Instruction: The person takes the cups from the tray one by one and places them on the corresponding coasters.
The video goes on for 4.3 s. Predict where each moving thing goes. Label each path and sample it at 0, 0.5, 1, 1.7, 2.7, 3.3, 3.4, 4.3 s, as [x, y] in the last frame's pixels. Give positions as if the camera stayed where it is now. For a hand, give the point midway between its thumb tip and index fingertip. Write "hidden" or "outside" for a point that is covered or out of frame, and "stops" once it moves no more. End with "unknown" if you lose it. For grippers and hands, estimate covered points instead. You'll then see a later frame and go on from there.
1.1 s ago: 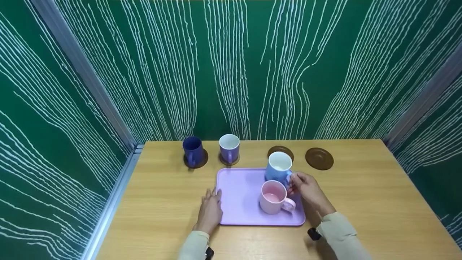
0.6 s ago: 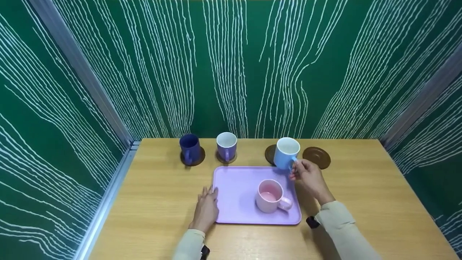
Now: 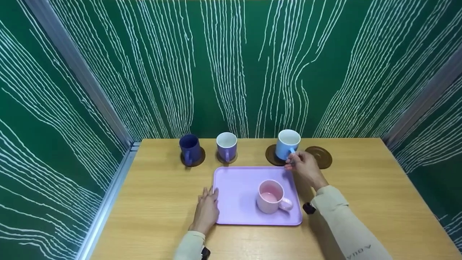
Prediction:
right hand: [300, 155] [294, 156] [289, 158] [290, 158] [304, 182] [295, 201] [294, 202] [293, 206]

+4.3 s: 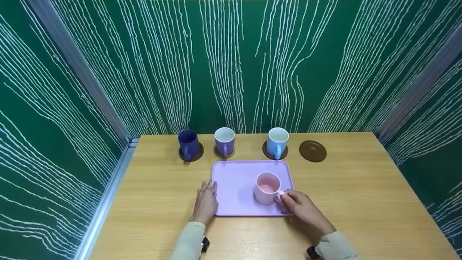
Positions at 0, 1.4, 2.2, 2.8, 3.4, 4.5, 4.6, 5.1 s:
pink mug: [267, 188] [267, 188] [273, 178] [287, 158] [311, 140] [319, 139] [319, 139] [318, 142]
right hand: [289, 197] [289, 201] [294, 192] [306, 174] [324, 154] [329, 149] stops

